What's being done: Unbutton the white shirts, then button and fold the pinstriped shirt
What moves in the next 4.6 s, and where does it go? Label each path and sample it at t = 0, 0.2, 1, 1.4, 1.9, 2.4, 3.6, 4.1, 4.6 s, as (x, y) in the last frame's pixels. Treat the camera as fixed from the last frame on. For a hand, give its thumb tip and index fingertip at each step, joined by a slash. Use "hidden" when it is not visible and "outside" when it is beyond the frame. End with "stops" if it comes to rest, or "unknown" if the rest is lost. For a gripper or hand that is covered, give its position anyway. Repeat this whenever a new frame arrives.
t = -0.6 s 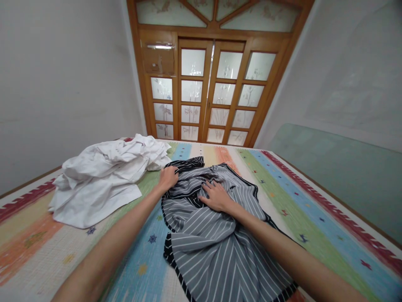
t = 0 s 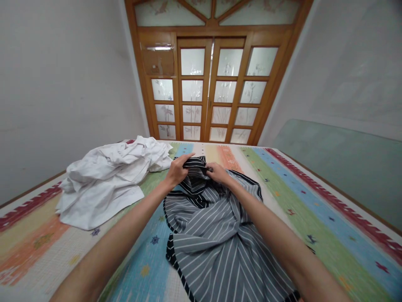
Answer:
black pinstriped shirt: (221, 232) (220, 231) (223, 231) (225, 231) (227, 229) (227, 225) (226, 223) (231, 218) (227, 215)
left hand: (186, 165)/(194, 155) (181, 168)/(190, 161) (188, 161)/(188, 163) (185, 161)/(183, 168) (177, 182)/(175, 179) (179, 167)/(170, 176) (187, 183)/(181, 178) (190, 173)/(182, 168) (184, 168)/(183, 166)
right hand: (207, 172)/(203, 170) (214, 172)/(212, 172) (207, 175)/(207, 172) (226, 171)/(221, 169) (251, 162)/(250, 163) (253, 156)/(254, 159) (248, 188)/(259, 193) (262, 181)/(266, 183) (268, 179)/(266, 181)

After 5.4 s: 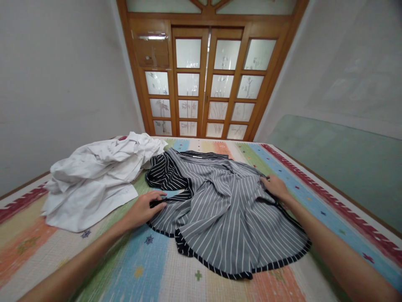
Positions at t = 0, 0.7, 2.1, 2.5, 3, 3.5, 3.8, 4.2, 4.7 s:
black pinstriped shirt: (223, 210) (225, 209) (211, 206) (202, 211) stops
left hand: (166, 204)/(160, 208) (224, 222)/(220, 218) (163, 208)/(158, 213) (182, 198)/(182, 188) (197, 209)/(206, 204) (218, 191)/(208, 188) (209, 191)/(207, 194) (199, 182)/(199, 187) (202, 186)/(202, 188)
right hand: (262, 178)/(265, 182) (269, 204)/(276, 208) (314, 178)/(317, 179) (226, 215)/(222, 215) (217, 252)/(196, 254) (212, 253)/(207, 250) (255, 199)/(253, 192) (270, 192)/(270, 193) (276, 175)/(277, 172)

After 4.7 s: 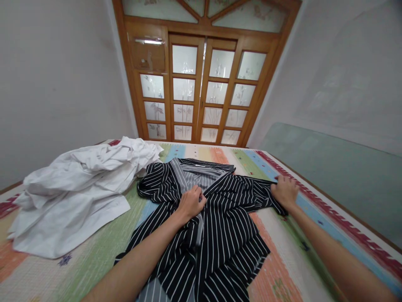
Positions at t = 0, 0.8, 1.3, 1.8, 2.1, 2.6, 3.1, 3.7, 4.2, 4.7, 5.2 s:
left hand: (201, 196)/(201, 199) (202, 196)/(203, 199) (203, 201)/(200, 205) (185, 171)/(184, 170) (172, 159)/(169, 159) (174, 164)/(170, 156) (178, 160)/(172, 155) (188, 158)/(185, 157) (201, 166)/(202, 166) (190, 168)/(189, 163) (193, 173)/(191, 166)
right hand: (274, 184)/(275, 180) (209, 168)/(213, 158) (214, 174)/(213, 166) (206, 178)/(208, 172) (207, 177)/(208, 172) (207, 177)/(208, 171) (207, 177)/(208, 171) (207, 177)/(208, 171) (207, 177)/(208, 171) (207, 177)/(214, 165) (208, 176)/(208, 172)

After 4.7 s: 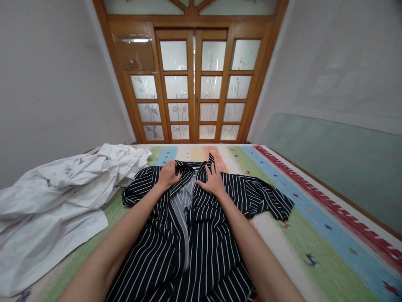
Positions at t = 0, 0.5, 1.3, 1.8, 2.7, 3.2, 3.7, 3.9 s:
black pinstriped shirt: (191, 230) (194, 229) (196, 225) (194, 228) (196, 230) (196, 223) stops
left hand: (178, 173)/(178, 167) (182, 177)/(181, 169) (182, 176)/(182, 177) (179, 174)/(179, 180) (176, 169)/(176, 167) (180, 166)/(181, 166) (174, 164)/(176, 163) (172, 165)/(174, 163)
right hand: (197, 181)/(206, 167) (198, 180)/(199, 174) (204, 158)/(212, 160) unknown

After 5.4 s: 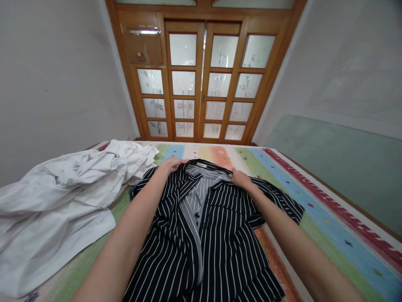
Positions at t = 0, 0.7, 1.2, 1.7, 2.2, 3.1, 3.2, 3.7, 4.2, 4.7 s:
black pinstriped shirt: (202, 230) (202, 232) (202, 230) (203, 228) (202, 225) (202, 221) (203, 222) stops
left hand: (190, 158)/(186, 158) (191, 161)/(190, 165) (188, 159)/(186, 155) (182, 169)/(192, 160) (188, 162)/(188, 163) (191, 172)/(193, 167) (192, 174)/(192, 169) (193, 174)/(191, 168) (193, 174)/(191, 169) (192, 171)/(192, 166)
right hand: (230, 176)/(232, 174) (230, 175)/(232, 175) (231, 176)/(232, 175) (245, 171)/(234, 169) (233, 168)/(227, 166) (217, 164)/(211, 164) (215, 167)/(210, 166) (215, 169)/(209, 167) (211, 160)/(209, 162) (210, 162)/(208, 163)

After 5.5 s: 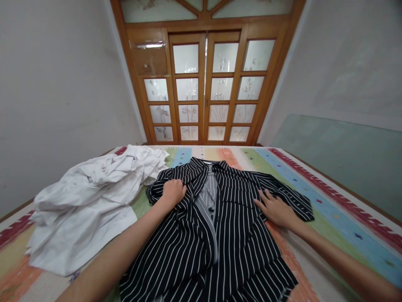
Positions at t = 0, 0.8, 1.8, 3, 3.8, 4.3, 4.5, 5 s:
black pinstriped shirt: (215, 230) (219, 224) (221, 230) (224, 252) (223, 254) (221, 254) stops
left hand: (186, 186)/(179, 186) (177, 175)/(176, 175) (156, 274)/(164, 254) outside (214, 258)/(206, 265) (192, 211)/(191, 209) (183, 212)/(181, 201) (171, 215)/(168, 204)

